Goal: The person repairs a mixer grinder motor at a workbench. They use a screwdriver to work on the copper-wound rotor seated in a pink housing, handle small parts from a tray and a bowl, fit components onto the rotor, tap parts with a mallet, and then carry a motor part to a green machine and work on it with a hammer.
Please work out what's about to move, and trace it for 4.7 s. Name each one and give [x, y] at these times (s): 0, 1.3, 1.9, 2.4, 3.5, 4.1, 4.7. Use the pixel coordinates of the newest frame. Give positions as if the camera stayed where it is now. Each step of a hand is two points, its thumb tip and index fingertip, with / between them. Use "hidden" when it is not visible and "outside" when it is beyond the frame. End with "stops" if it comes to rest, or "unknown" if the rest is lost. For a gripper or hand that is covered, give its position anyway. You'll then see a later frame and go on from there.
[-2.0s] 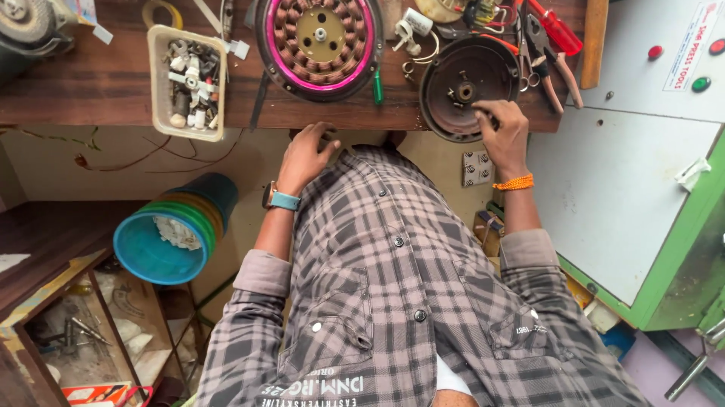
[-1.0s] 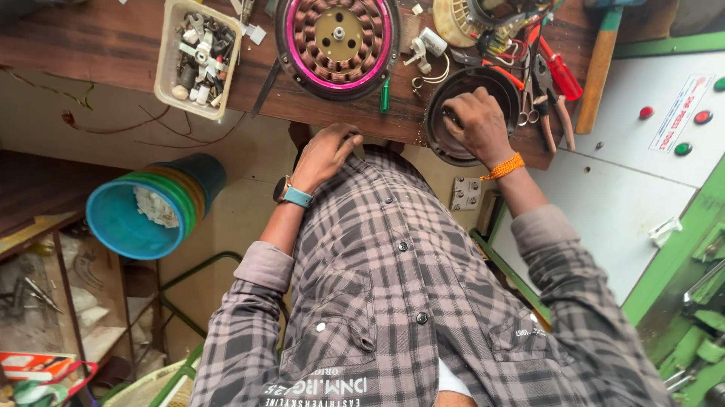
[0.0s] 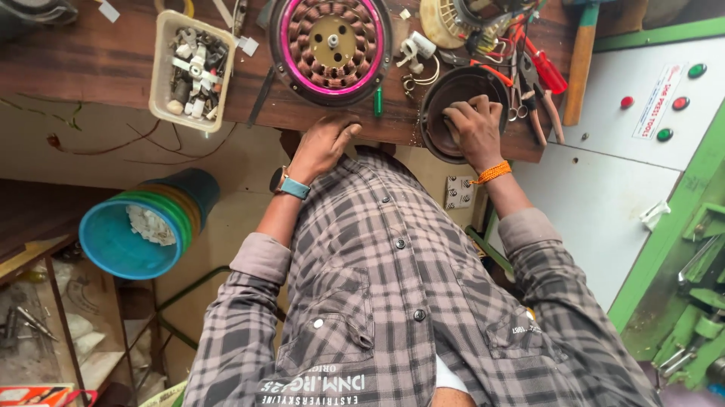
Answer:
left hand: [355, 128]/[354, 122] [334, 131]/[338, 130] [326, 128]/[333, 128] [336, 130]/[341, 129] [357, 131]/[361, 133] [398, 102]/[390, 100] [397, 83]/[393, 75]
right hand: [445, 120]/[445, 108] [450, 130]/[459, 118] [466, 132]/[472, 121] [452, 125]/[455, 113] [445, 129]/[447, 115] [432, 132]/[436, 114] [433, 134]/[436, 121]

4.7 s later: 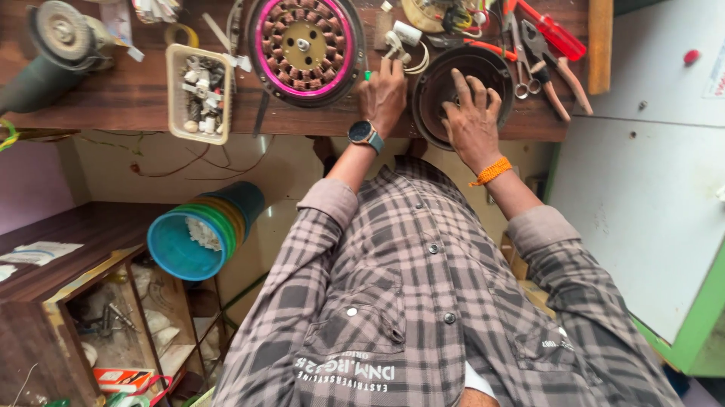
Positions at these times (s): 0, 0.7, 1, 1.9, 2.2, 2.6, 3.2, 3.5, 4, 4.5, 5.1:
small round washer: hidden hidden hidden hidden hidden hidden [442, 135] [453, 119] [484, 131] [380, 125] [308, 39]
left hand: [402, 76]/[396, 69] [306, 51]/[295, 27] [320, 59]/[309, 30] [420, 118]/[418, 104] [419, 117]/[422, 105] [427, 123]/[434, 95] [436, 132]/[419, 84] [421, 124]/[406, 86] [415, 153]/[403, 97] [385, 144]/[377, 104] [320, 56]/[302, 27]
right hand: [446, 123]/[448, 109] [438, 115]/[449, 103] [461, 112]/[468, 90] [530, 167]/[533, 160] [543, 156]/[549, 146] [536, 141]/[538, 133] [447, 150]/[444, 123] [461, 125]/[455, 102] [494, 130]/[471, 82] [396, 121]/[367, 71] [411, 103]/[391, 82]

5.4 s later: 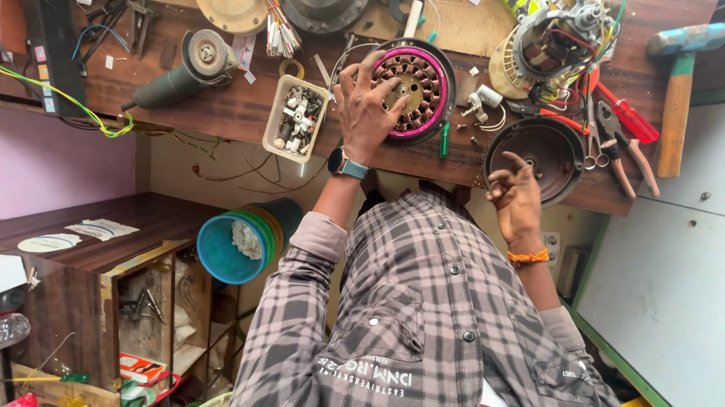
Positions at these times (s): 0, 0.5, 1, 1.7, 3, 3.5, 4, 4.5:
round black motor cover: [534, 162] [534, 162] [526, 165] outside [595, 145] [609, 206] [552, 240] [670, 268]
left hand: [407, 102]/[397, 81] [401, 108]/[395, 92] [395, 127]/[386, 98] [454, 155]/[465, 157] [499, 186]/[526, 96] [510, 236]/[579, 196] [658, 268]/outside [412, 229]/[503, 158]
right hand: [532, 168]/[506, 155] [599, 182]/[565, 171] [552, 190]/[572, 187] [652, 281]/[674, 274] [550, 195]/[553, 184] [548, 234]/[574, 189] [565, 223]/[593, 182] [570, 214]/[598, 179]

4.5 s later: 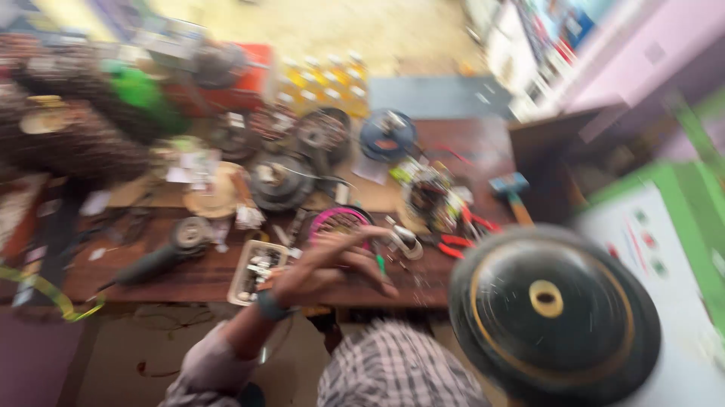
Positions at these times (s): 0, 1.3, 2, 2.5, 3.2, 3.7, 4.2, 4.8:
round black motor cover: [553, 314] [487, 301] [468, 307] [484, 332] [468, 297] [459, 296] [461, 318] outside
left hand: [341, 282]/[388, 234] [429, 307]/[455, 276] [432, 281]/[437, 274] [461, 303]/[476, 308] [416, 291]/[429, 305] [429, 298]/[420, 297] [428, 321]/[425, 309] outside
right hand: [490, 306]/[494, 273] [476, 321]/[467, 303] [514, 351]/[495, 332] [538, 333]/[541, 279] [507, 307]/[489, 300] [485, 316]/[478, 308] [467, 355]/[474, 343] outside

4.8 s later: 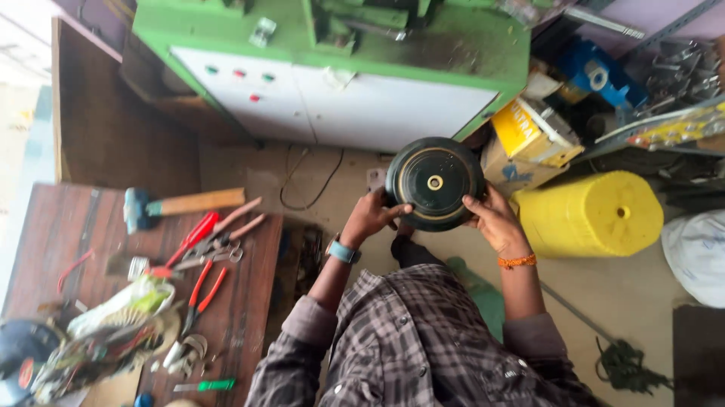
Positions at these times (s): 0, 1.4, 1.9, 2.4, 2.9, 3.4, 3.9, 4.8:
round black motor cover: [435, 183] hidden hidden [466, 41] stops
steel punch rod: hidden hidden hidden hidden [366, 23] [366, 23] [348, 25] [207, 106]
left hand: [411, 208]/[399, 195] [325, 239]/[312, 235] [306, 325]/[287, 317] [327, 354]/[319, 345] [315, 242]/[311, 231] [286, 93]/[282, 86] [293, 58]/[287, 34] [263, 131]/[252, 114]
right hand: [468, 199]/[467, 178] [474, 65]/[482, 64] [365, 159]/[375, 154] [347, 205]/[349, 207] [430, 114]/[428, 116] [391, 70]/[398, 45] [378, 68]/[372, 55] [245, 95]/[246, 105]

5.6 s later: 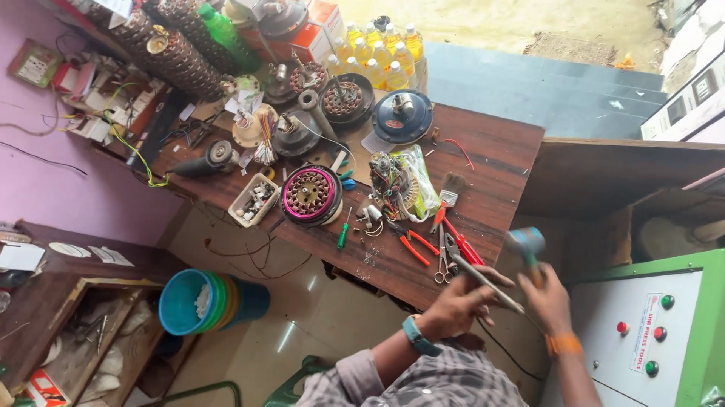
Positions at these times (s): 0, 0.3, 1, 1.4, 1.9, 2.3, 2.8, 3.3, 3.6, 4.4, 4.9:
blue-headed hammer with wooden handle: [531, 258] outside outside outside outside outside outside outside outside outside outside
steel punch rod: [487, 283] [625, 388] outside outside outside outside outside outside outside outside outside
left hand: [487, 287]/[497, 276] [590, 397]/[619, 388] outside outside outside outside outside outside outside outside outside
right hand: [523, 283]/[533, 273] outside outside outside outside outside outside outside outside outside outside

